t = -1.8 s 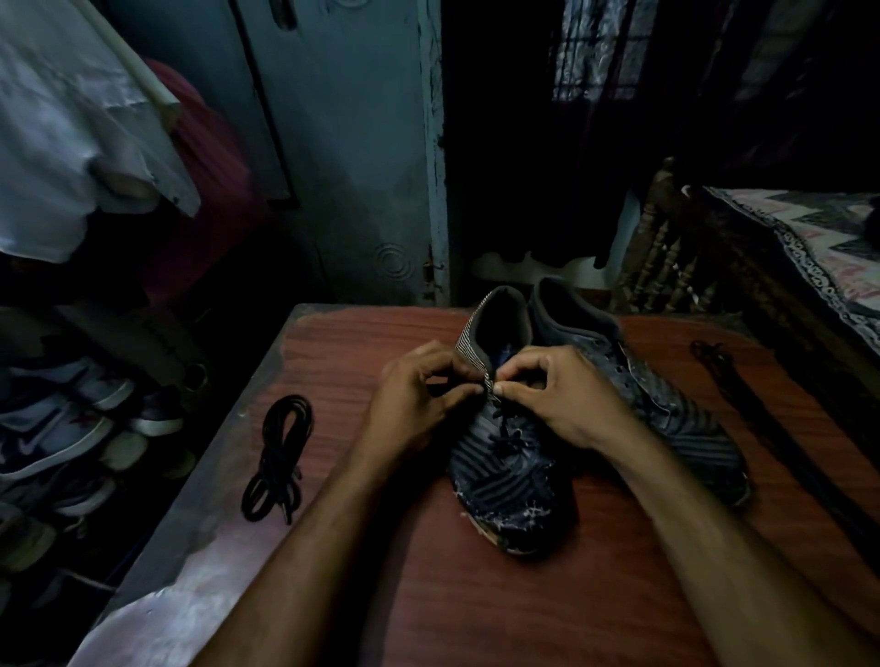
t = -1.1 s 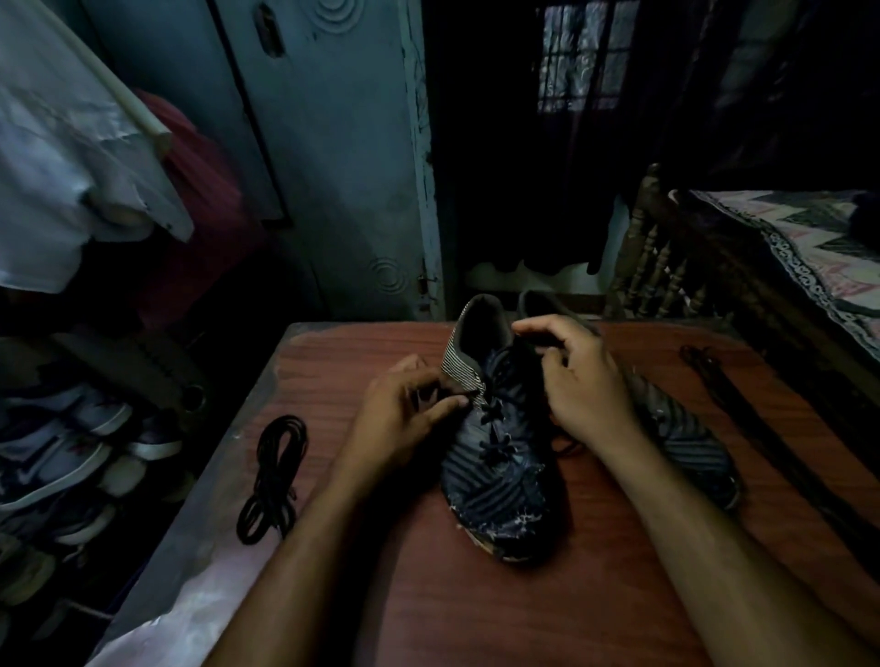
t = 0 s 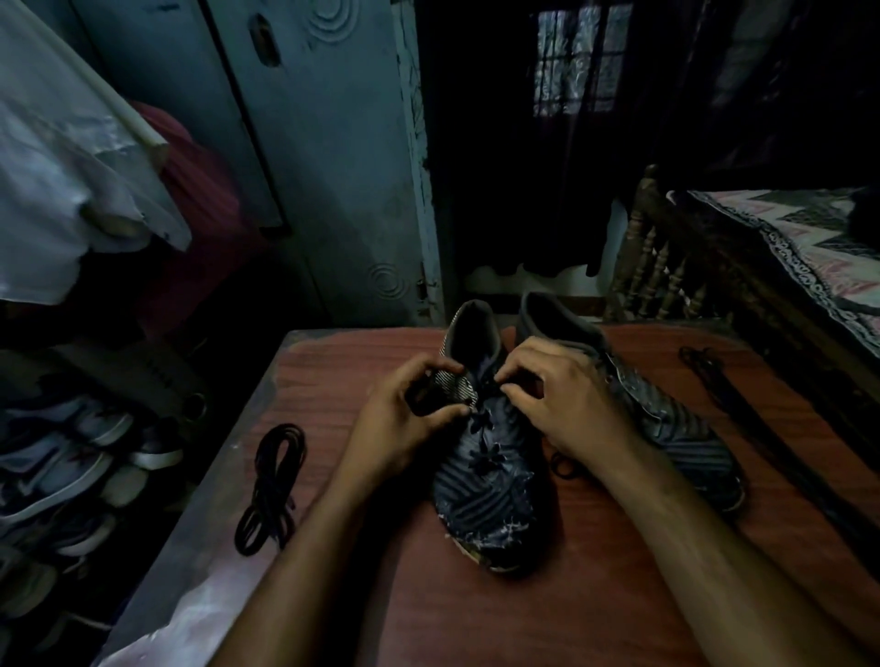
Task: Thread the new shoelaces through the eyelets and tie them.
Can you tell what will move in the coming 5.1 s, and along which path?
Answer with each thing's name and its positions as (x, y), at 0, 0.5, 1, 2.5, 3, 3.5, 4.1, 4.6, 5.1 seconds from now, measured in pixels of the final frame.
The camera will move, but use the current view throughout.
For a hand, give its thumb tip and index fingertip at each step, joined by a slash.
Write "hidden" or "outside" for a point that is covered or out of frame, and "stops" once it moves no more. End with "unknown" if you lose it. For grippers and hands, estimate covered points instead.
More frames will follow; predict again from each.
worn dark striped shoe: (488, 448) (473, 427) (460, 429) (478, 448) (478, 448) (478, 448) (465, 442) (473, 441) (485, 447)
black shoelace: (480, 418) (468, 400) (446, 409) (466, 390) (473, 404) (525, 413) (494, 432) (500, 434) (506, 434)
left hand: (467, 410)/(458, 372) (440, 384)/(422, 385) (385, 422)/(370, 466) (504, 311)/(491, 300) (496, 340)/(490, 333) (426, 399)/(429, 391) (440, 382)/(449, 356) (449, 388)/(456, 354) (457, 386)/(463, 361)
right hand: (501, 385)/(503, 378) (521, 356)/(509, 348) (499, 383)/(496, 381) (509, 338)/(508, 347) (507, 345)/(496, 357) (536, 320)/(515, 319) (487, 371)/(494, 362) (486, 377)/(489, 373) (486, 378)/(486, 371)

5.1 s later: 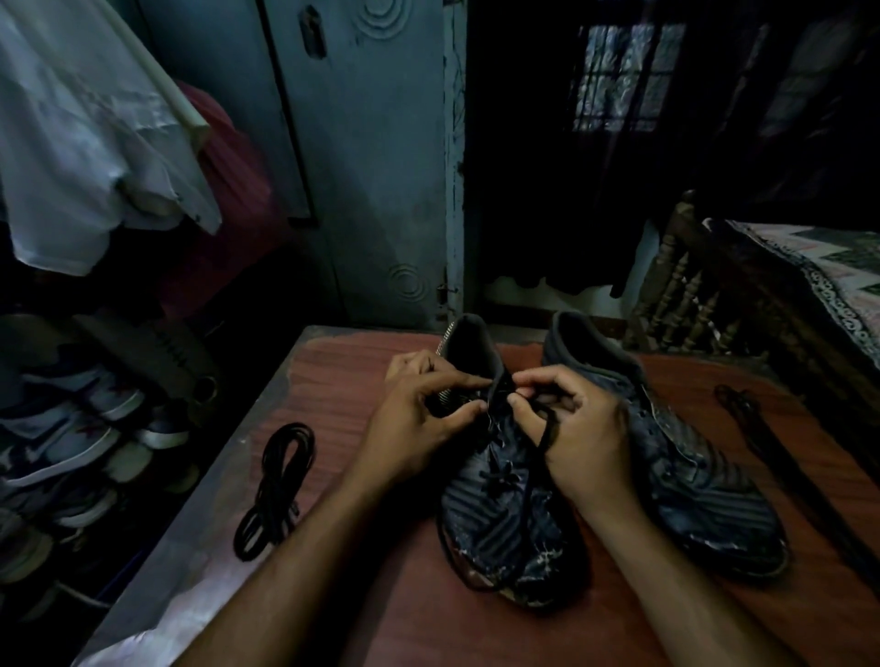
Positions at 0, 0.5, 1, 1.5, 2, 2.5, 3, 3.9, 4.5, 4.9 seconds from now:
worn dark striped shoe: (503, 470) (506, 474) (507, 477) (510, 478) (508, 475) (508, 478) (500, 481) (488, 480) (476, 486) (478, 484)
black shoelace: (529, 461) (525, 455) (524, 458) (529, 459) (528, 457) (525, 457) (523, 460) (472, 437) (463, 441) (461, 436)
left hand: (481, 403)/(490, 378) (486, 407)/(492, 391) (487, 407)/(494, 397) (490, 399)/(492, 389) (492, 397)/(494, 388) (492, 400)/(499, 390) (479, 393)/(487, 391) (438, 369)/(447, 365) (431, 366)/(426, 355) (433, 355)/(433, 369)
right hand: (513, 398)/(515, 391) (511, 400)/(512, 406) (509, 412)/(511, 413) (503, 403)/(503, 400) (509, 401)/(507, 402) (504, 402)/(506, 406) (496, 405)/(513, 398) (475, 426)/(491, 394) (469, 428)/(481, 378) (469, 427)/(480, 383)

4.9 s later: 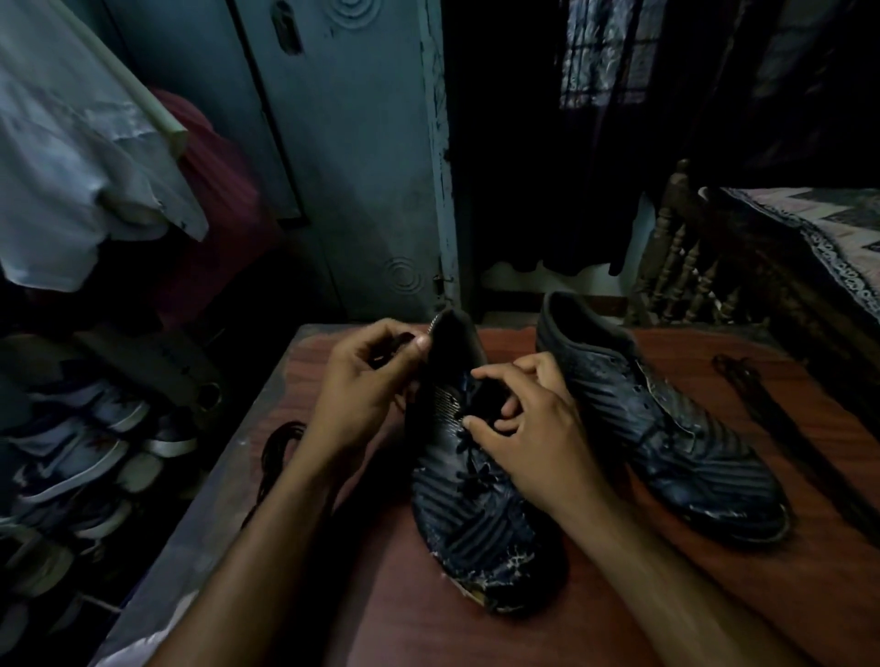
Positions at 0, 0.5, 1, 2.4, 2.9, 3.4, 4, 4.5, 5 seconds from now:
worn dark striped shoe: (476, 470) (477, 472) (471, 464) (500, 492) (500, 492) (500, 492) (500, 492) (495, 489) (487, 487)
black shoelace: (457, 424) (463, 433) (450, 415) (543, 402) (475, 391) (452, 374) (447, 408) (442, 438) (461, 436)
left hand: (423, 344)/(424, 358) (454, 360)/(469, 350) (403, 428)/(405, 404) (419, 348)/(431, 359) (476, 291)/(492, 317) (346, 378)/(364, 337) (289, 427)/(284, 424) (408, 379)/(416, 358) (432, 406)/(435, 385)
right hand: (464, 414)/(472, 370) (472, 415)/(478, 363) (473, 413)/(492, 390) (573, 358)/(546, 329) (462, 406)/(458, 380) (502, 365)/(486, 366) (535, 376)/(545, 397) (513, 370)/(506, 374) (490, 395)/(479, 385)

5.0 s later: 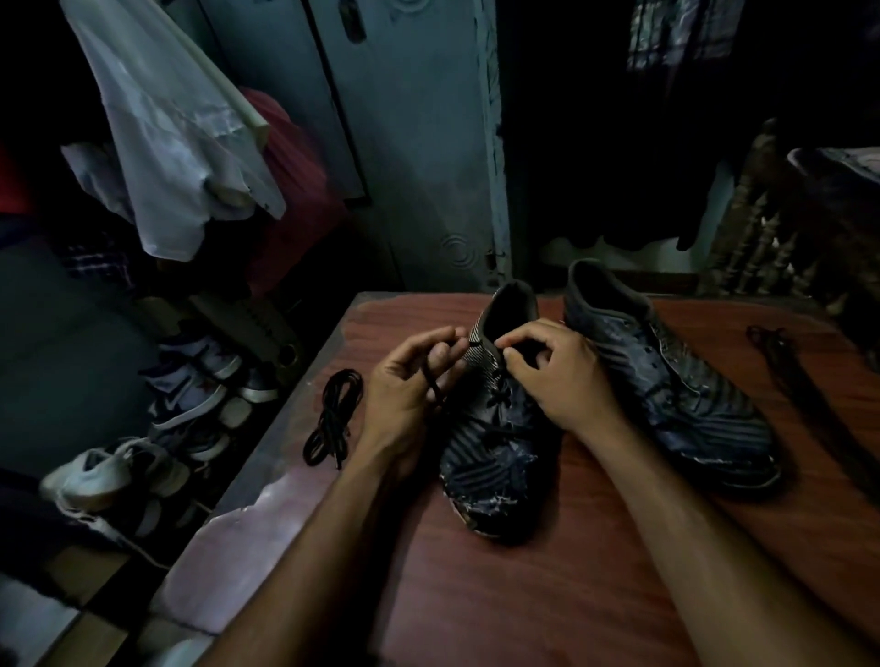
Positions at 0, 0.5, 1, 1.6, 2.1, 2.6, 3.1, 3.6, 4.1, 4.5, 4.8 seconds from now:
black shoelace: (474, 380) (482, 385) (483, 386) (478, 386) (495, 376) (518, 361) (525, 336) (522, 351) (495, 375) stops
left hand: (450, 353)/(454, 337) (480, 373)/(475, 360) (475, 376)/(460, 368) (474, 369)/(451, 342) (476, 371)/(476, 335) (452, 370)/(474, 338) (480, 379)/(475, 344) (495, 386)/(494, 369) (473, 375)/(479, 362) (482, 380)/(484, 365) (483, 382)/(485, 364)
right hand: (504, 349)/(497, 341) (503, 353)/(498, 347) (496, 356)/(492, 353) (491, 368)/(488, 361) (520, 331)/(524, 338) (603, 273)/(603, 283) (607, 244)/(595, 283) (638, 253)/(621, 282) (509, 364)/(503, 348) (503, 330)/(499, 336) (498, 356)/(495, 367)

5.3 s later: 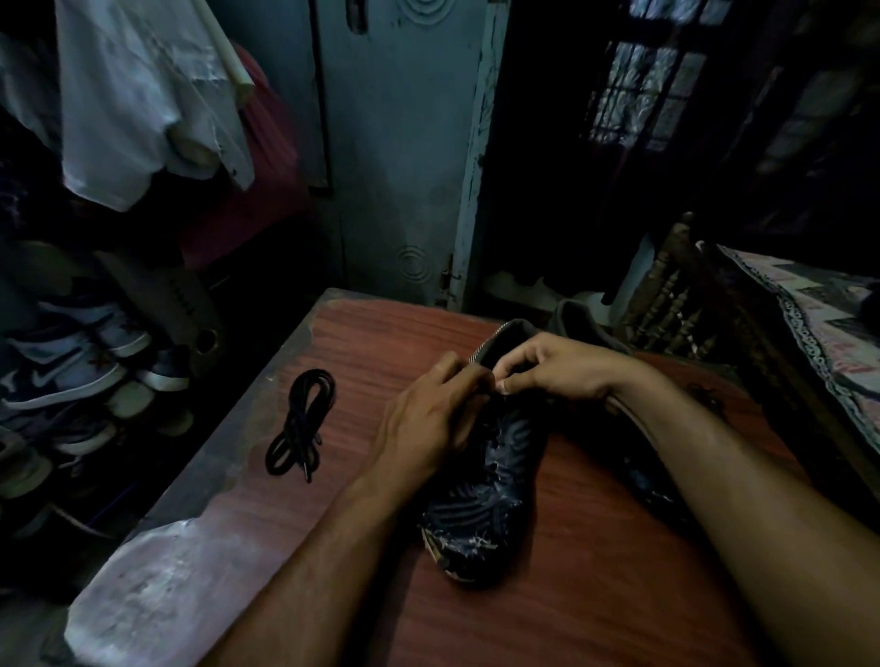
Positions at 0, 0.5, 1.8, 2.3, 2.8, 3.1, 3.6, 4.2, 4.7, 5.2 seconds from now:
black shoelace: (495, 399) (496, 395) (493, 386) (493, 394) (492, 394) (493, 381) (532, 312) (499, 331) (485, 393) (487, 416)
left hand: (490, 394)/(493, 384) (483, 413)/(492, 388) (488, 400)/(490, 375) (482, 402)/(477, 388) (467, 399)/(489, 362) (468, 392)/(476, 357) (466, 392)/(468, 339) (465, 395)/(465, 341) (462, 390)/(464, 341) (450, 379)/(467, 341)
right hand: (495, 389)/(492, 397) (498, 385)/(510, 399) (506, 386)/(487, 376) (491, 379)/(497, 385) (497, 360)/(494, 357) (523, 305)/(519, 312) (525, 179)/(511, 180) (522, 241)/(509, 241) (491, 334)/(482, 318) (501, 358)/(475, 353)

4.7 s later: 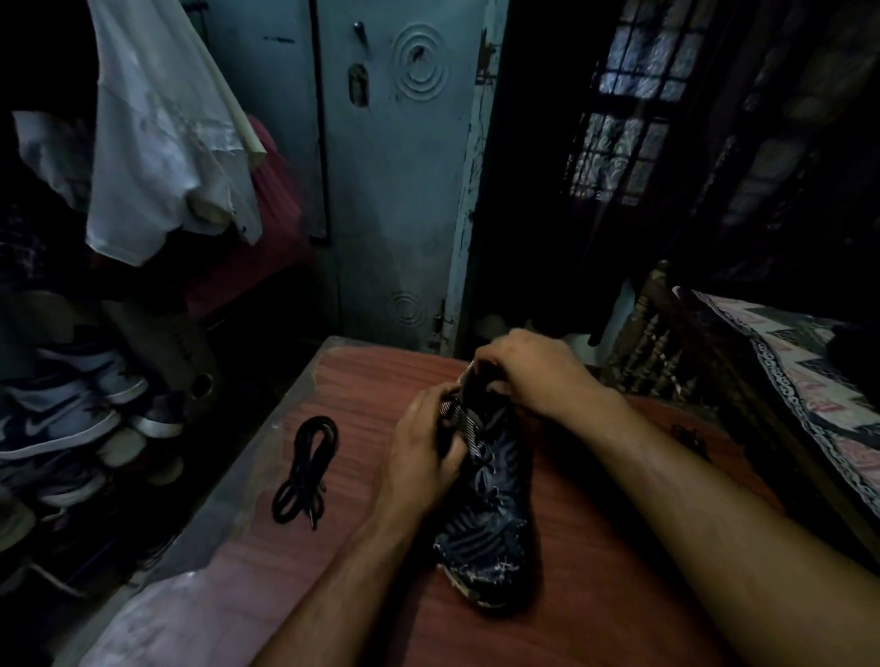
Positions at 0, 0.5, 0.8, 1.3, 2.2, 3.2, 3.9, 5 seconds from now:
worn dark striped shoe: (487, 492) (508, 487) (518, 483) (560, 478) (837, 574) (659, 589) stops
worn dark striped shoe: (607, 472) (607, 472) (607, 472) (607, 472) (695, 502) (638, 492) stops
black shoelace: (481, 437) (484, 460) (484, 453) (527, 434) stops
bundled black shoelace: (305, 470) (305, 470) (305, 470) (305, 470) (305, 470) (319, 516) (315, 521) (385, 525)
left hand: (461, 435)/(462, 388) (450, 425)/(465, 389) (466, 429)/(481, 410) (456, 420)/(454, 375) (584, 513)/(552, 442) (304, 545)/(304, 545) (287, 538)/(283, 540) (349, 495)/(358, 476)
right hand: (487, 382)/(478, 367) (496, 404)/(472, 399) (501, 428)/(491, 416) (534, 433)/(530, 413) (610, 588)/(620, 505) (373, 556)/(365, 516) (334, 550)/(338, 514) (435, 494)/(426, 487)

